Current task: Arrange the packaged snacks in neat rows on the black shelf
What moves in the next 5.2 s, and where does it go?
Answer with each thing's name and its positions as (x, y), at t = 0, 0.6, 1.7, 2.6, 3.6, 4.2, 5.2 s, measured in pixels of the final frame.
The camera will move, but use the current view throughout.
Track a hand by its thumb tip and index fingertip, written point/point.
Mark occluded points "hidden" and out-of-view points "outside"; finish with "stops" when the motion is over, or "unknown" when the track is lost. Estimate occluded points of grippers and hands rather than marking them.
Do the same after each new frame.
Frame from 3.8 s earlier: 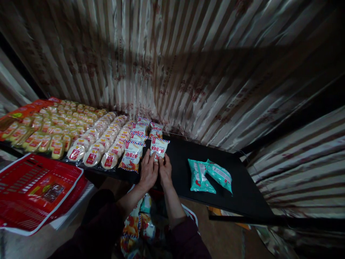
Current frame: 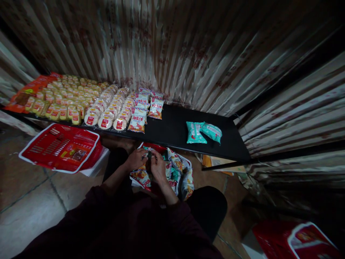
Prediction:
white snack packet with striped edges: (141, 176) (142, 170) (152, 160) (161, 157) (163, 150) (157, 152) (159, 157)
left hand: (146, 158)/(150, 153) (143, 166)/(145, 158) (148, 161)/(148, 151) (157, 152)/(156, 150) (161, 153)/(161, 148) (155, 154)/(158, 150) (154, 164)/(158, 153)
right hand: (154, 157)/(151, 151) (148, 163)/(144, 158) (156, 155)/(156, 152) (165, 157)/(163, 152) (173, 153)/(168, 147) (166, 156)/(164, 149) (171, 149)/(170, 146)

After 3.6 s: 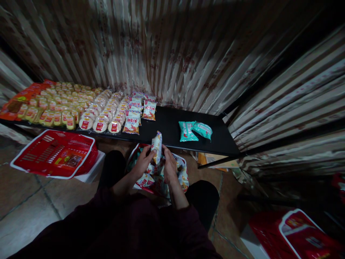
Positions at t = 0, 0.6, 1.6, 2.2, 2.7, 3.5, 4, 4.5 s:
white snack packet with striped edges: (156, 148) (151, 150) (152, 155) (153, 152) (152, 147) (158, 145) (157, 135) (154, 123)
left hand: (155, 151)/(155, 146) (150, 153)/(152, 149) (149, 162)/(152, 152) (149, 161)/(152, 151) (149, 154)/(151, 146) (147, 149)/(152, 145) (150, 145)/(152, 139) (150, 133)/(152, 127)
right hand: (166, 150)/(161, 145) (160, 154)/(158, 147) (164, 147)/(163, 145) (170, 147)/(169, 147) (154, 155)/(158, 147) (155, 152)/(160, 145) (161, 141)/(162, 137) (158, 127)/(160, 124)

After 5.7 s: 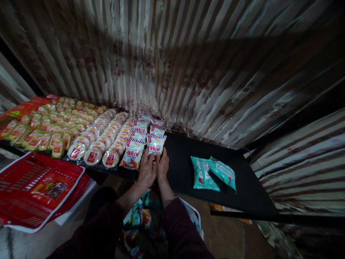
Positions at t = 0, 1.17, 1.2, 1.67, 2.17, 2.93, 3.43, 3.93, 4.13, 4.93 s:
white snack packet with striped edges: hidden hidden hidden hidden (174, 217) (172, 221) (166, 220) (163, 222) (162, 220) (163, 218)
left hand: (154, 163)/(154, 153) (155, 181)/(159, 172) (156, 184)/(160, 175) (156, 218)/(164, 210) (169, 226)/(173, 217) unknown
right hand: (159, 153)/(163, 148) (159, 172)/(161, 163) (159, 174)/(161, 165) (165, 211)/(161, 199) (176, 231)/(181, 214) (170, 239)/(164, 225) (159, 246)/(159, 228) (171, 225)/(177, 206) (170, 223)/(178, 206) (176, 221)/(172, 208)

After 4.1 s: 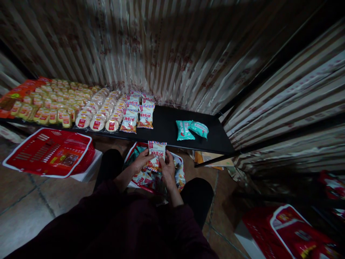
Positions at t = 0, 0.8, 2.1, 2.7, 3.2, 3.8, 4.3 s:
white snack packet with striped edges: (156, 155) (156, 153) (159, 148) (165, 149) (161, 149) (165, 147) (162, 145)
left hand: (157, 155)/(157, 151) (155, 150)/(156, 148) (154, 147)/(155, 142) (155, 148)/(155, 144) (158, 151)/(156, 147) (157, 152)/(159, 146) (162, 153)/(159, 145)
right hand: (161, 156)/(167, 150) (164, 154)/(162, 150) (163, 155)/(165, 147) (165, 155)/(166, 149) (163, 154)/(162, 149) (165, 151)/(166, 147) (168, 150)/(166, 145)

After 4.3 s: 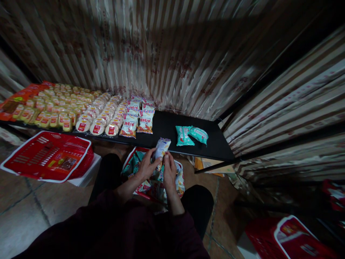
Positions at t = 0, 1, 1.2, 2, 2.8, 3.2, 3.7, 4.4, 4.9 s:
white snack packet with striped edges: (161, 151) (154, 145) (153, 140) (148, 127) (146, 125) (145, 124) (145, 125) (144, 129) (144, 129)
left hand: (161, 159)/(158, 150) (150, 148)/(150, 144) (149, 145)/(148, 141) (144, 138)/(144, 130) (142, 140)/(142, 131) (142, 140)/(144, 130) (142, 141)/(144, 130) (148, 166)/(152, 162) (145, 172)/(151, 168)
right hand: (167, 156)/(165, 151) (158, 153)/(158, 150) (157, 149)/(157, 146) (153, 134)/(153, 133) (150, 133)/(153, 130) (148, 133)/(153, 130) (150, 136)/(154, 132) (157, 159)/(155, 154) (157, 166)/(159, 158)

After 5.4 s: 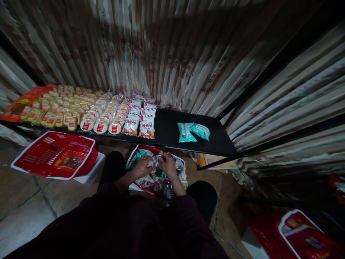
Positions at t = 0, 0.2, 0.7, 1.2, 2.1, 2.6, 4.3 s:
white snack packet with striped edges: (155, 165) (156, 163) (157, 166) (153, 160) (156, 146) (161, 145) (169, 147)
left hand: (152, 167)/(154, 160) (154, 165)/(154, 155) (155, 169)/(155, 165) (151, 161)/(152, 160) (155, 152)/(153, 148) (154, 150)/(157, 149) (167, 159)/(165, 148)
right hand: (161, 158)/(158, 156) (162, 153)/(160, 154) (162, 150)/(162, 153) (164, 149)/(163, 148) (161, 153)/(162, 147) (159, 154)/(165, 145) unknown

